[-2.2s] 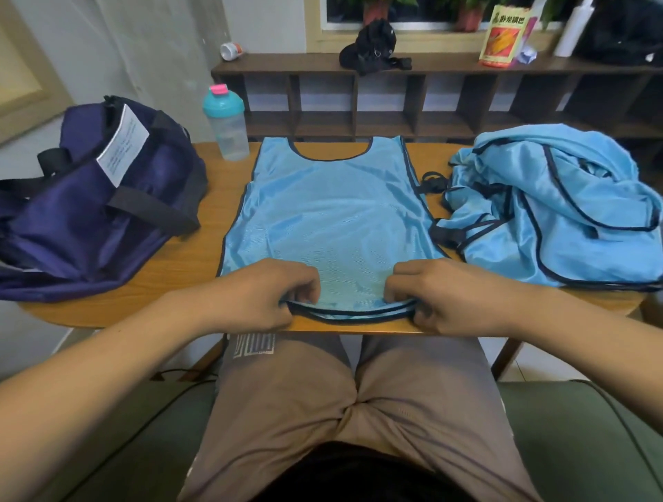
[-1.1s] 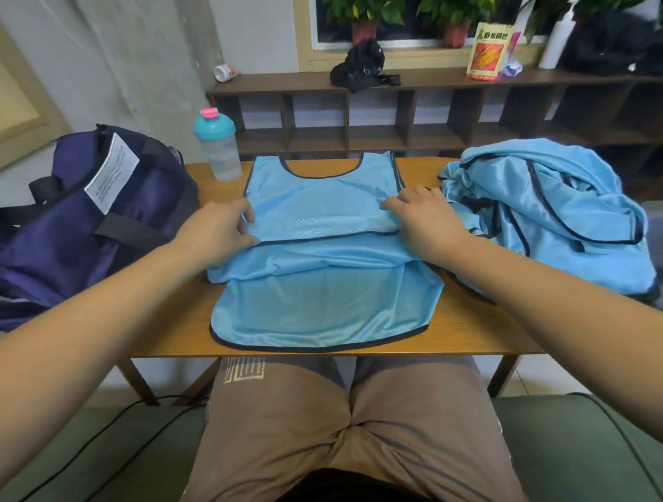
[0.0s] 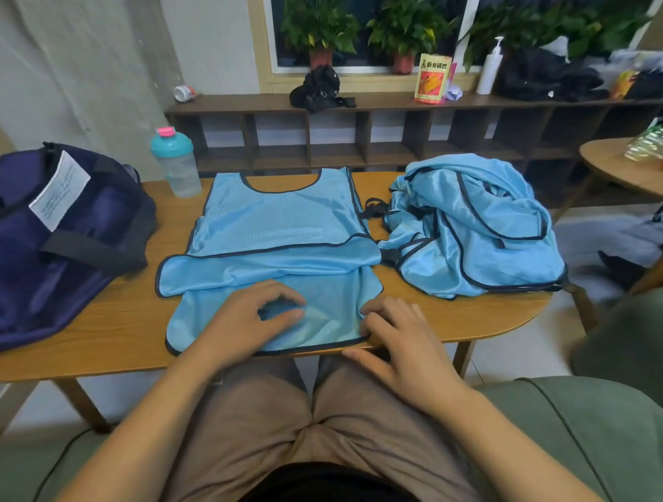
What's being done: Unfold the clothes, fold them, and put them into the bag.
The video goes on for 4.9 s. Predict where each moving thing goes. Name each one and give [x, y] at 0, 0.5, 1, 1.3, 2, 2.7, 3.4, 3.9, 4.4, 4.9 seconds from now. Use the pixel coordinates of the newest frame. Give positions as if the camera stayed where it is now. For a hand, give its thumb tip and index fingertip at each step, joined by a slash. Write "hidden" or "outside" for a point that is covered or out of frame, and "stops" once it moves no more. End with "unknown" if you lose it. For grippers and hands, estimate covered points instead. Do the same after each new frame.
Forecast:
light blue sports vest: [278, 257] [277, 258] [276, 256] [279, 256] [276, 255] [286, 260] [285, 268] [286, 270] [288, 270] [279, 279]
left hand: [300, 314]/[303, 304] [310, 344]/[311, 317] [330, 298]/[334, 287] [339, 297]/[343, 281] [332, 294]/[337, 279] [217, 264]/[214, 250] [213, 310]/[212, 312] [218, 282]/[218, 288] [237, 240]/[233, 218] [227, 252]/[220, 237]
right hand: [348, 346]/[368, 335] [362, 344]/[380, 324] [385, 311]/[378, 295] [397, 311]/[394, 307] [383, 316]/[380, 304] [357, 258]/[352, 238] [415, 288]/[411, 288] [391, 293]/[385, 293] [318, 240]/[328, 226] [318, 237]/[343, 233]

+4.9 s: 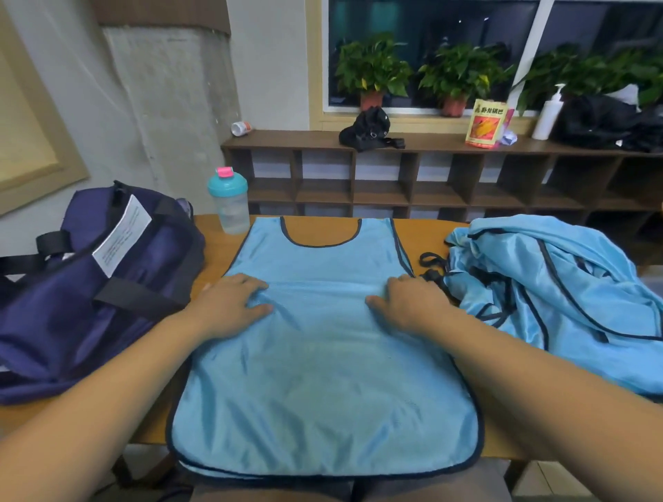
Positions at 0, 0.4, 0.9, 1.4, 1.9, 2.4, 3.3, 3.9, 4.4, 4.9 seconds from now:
light blue sports vest: [323, 336] [325, 332] [323, 320] [323, 315] [324, 328] [326, 370] [330, 391] [329, 375] [326, 369] [318, 374]
left hand: [273, 304]/[266, 284] [274, 233]/[273, 232] [268, 218]/[273, 211] [280, 213]/[278, 209] [284, 188]/[276, 183] [255, 246]/[245, 244] [213, 470]/[213, 439] [267, 321]/[274, 296] [255, 317]/[237, 295] [288, 272]/[278, 266]
right hand: [371, 295]/[396, 291] [378, 234]/[383, 235] [379, 223]/[377, 217] [373, 219]/[379, 217] [382, 207]/[389, 201] [404, 276]/[412, 270] [483, 439]/[456, 439] [384, 333]/[377, 307] [391, 329]/[403, 303] [411, 348]/[411, 353]

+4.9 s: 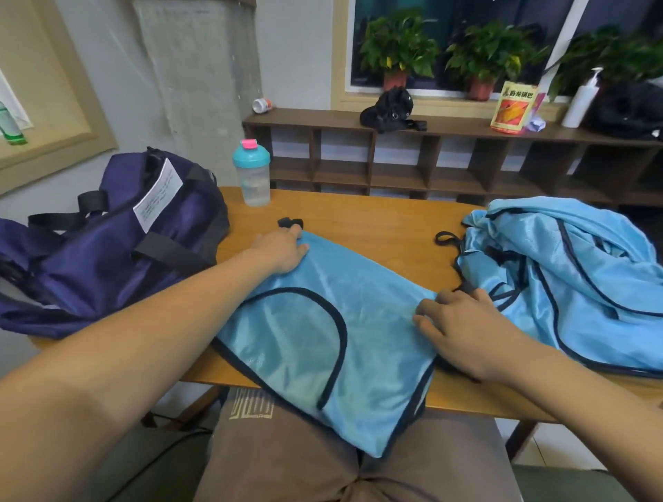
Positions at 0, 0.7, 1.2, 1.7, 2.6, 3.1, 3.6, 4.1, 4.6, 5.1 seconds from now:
light blue sports vest: [331, 336] [349, 315] [359, 307] [344, 313] [351, 304] [361, 301] [351, 266] [343, 270] [352, 286] [353, 298]
left hand: [307, 242]/[296, 237] [397, 247]/[392, 234] [351, 327]/[353, 315] [302, 430]/[309, 387] [295, 372]/[311, 345] [292, 326]/[312, 301] [301, 222]/[303, 210] [307, 232]/[303, 225] [323, 266]/[328, 255] [322, 276]/[318, 251]
right hand: [423, 311]/[421, 320] [395, 355]/[381, 341] [409, 403]/[405, 374] [413, 422]/[411, 396] [408, 337]/[413, 345] [440, 310]/[438, 314] [422, 221]/[412, 224] [398, 257]/[395, 249] [389, 278]/[391, 266] [390, 288]/[399, 257]

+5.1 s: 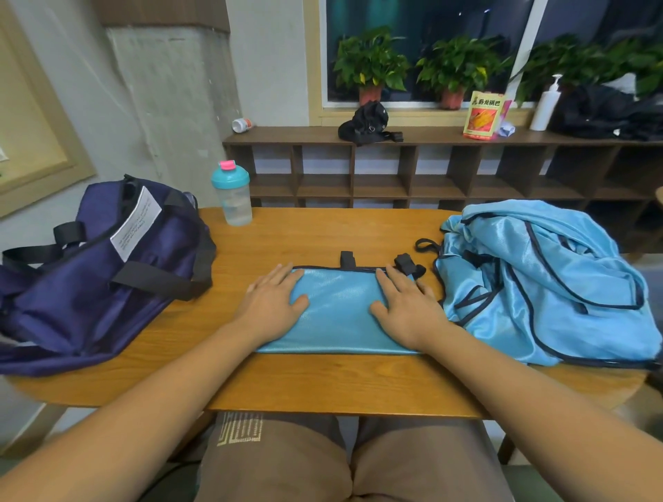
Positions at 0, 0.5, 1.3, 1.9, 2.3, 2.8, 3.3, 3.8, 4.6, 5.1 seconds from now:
light blue sports vest: [338, 311] [326, 310] [321, 306] [333, 304] [360, 309] [369, 316] [360, 300] [362, 304] [358, 297] [352, 300]
left hand: [306, 292]/[301, 266] [264, 276]/[254, 272] [258, 275]/[243, 270] [302, 249]/[306, 243] [380, 268]/[383, 258] [389, 274]/[385, 260] [358, 325]/[362, 302] [345, 356]/[350, 335] [327, 279]/[316, 295] [330, 271]/[311, 281]
right hand: [373, 298]/[380, 267] [366, 299]/[381, 255] [387, 296]/[388, 278] [382, 295]/[381, 257] [384, 296]/[397, 243] [407, 270]/[404, 249] [382, 315]/[373, 287] [380, 353]/[371, 320] [384, 272]/[393, 286] [379, 281]/[386, 268]

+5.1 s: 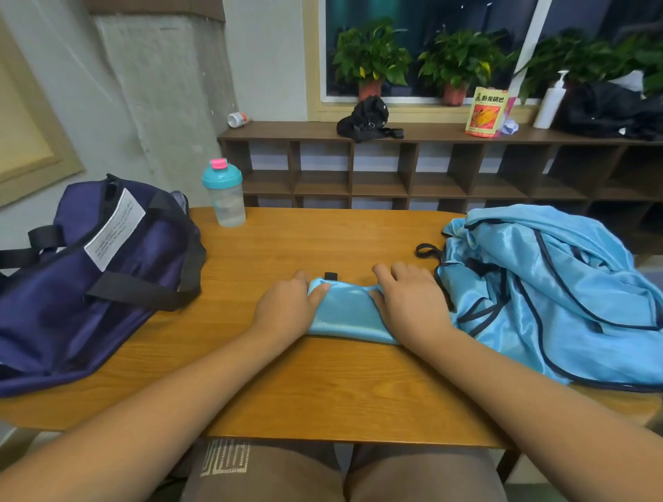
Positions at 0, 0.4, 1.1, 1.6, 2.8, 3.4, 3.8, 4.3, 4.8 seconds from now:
light blue sports vest: [348, 311] [353, 315] [260, 244] [117, 159] [53, 186] [115, 209] [87, 224] [93, 260] [104, 244]
purple duffel bag: [91, 282] [91, 282] [91, 282] [91, 282] [35, 302] outside outside outside outside
left hand: [326, 280]/[305, 290] [332, 287]/[313, 290] [225, 199]/[221, 188] [17, 76]/[24, 78] [88, 264]/[103, 255] [33, 228]/[39, 216] outside/[8, 165] outside/[16, 162] outside/[17, 166]
right hand: [377, 290]/[385, 277] [341, 303]/[348, 284] [236, 218]/[254, 213] [74, 123]/[105, 121] [16, 159]/[40, 151] [89, 195]/[97, 176] [62, 209]/[65, 194] [89, 240]/[86, 237] [117, 264]/[85, 230]

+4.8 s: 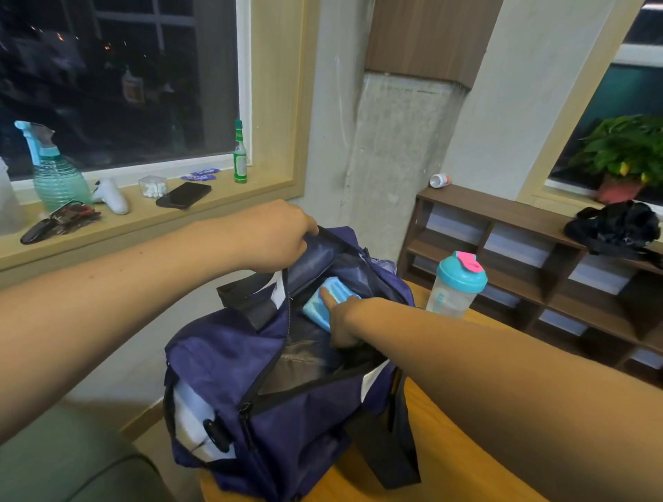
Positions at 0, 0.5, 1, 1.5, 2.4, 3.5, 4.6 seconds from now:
light blue sports vest: [326, 302] [341, 315] [341, 315] hidden hidden hidden hidden
purple duffel bag: [285, 378] [297, 384] outside stops
left hand: [297, 231]/[314, 224] [309, 280]/[322, 255] [498, 326]/[495, 321] outside outside outside outside/[645, 500]
right hand: [338, 339]/[321, 286] [356, 282]/[332, 274] [654, 398]/[618, 377] outside outside outside outside

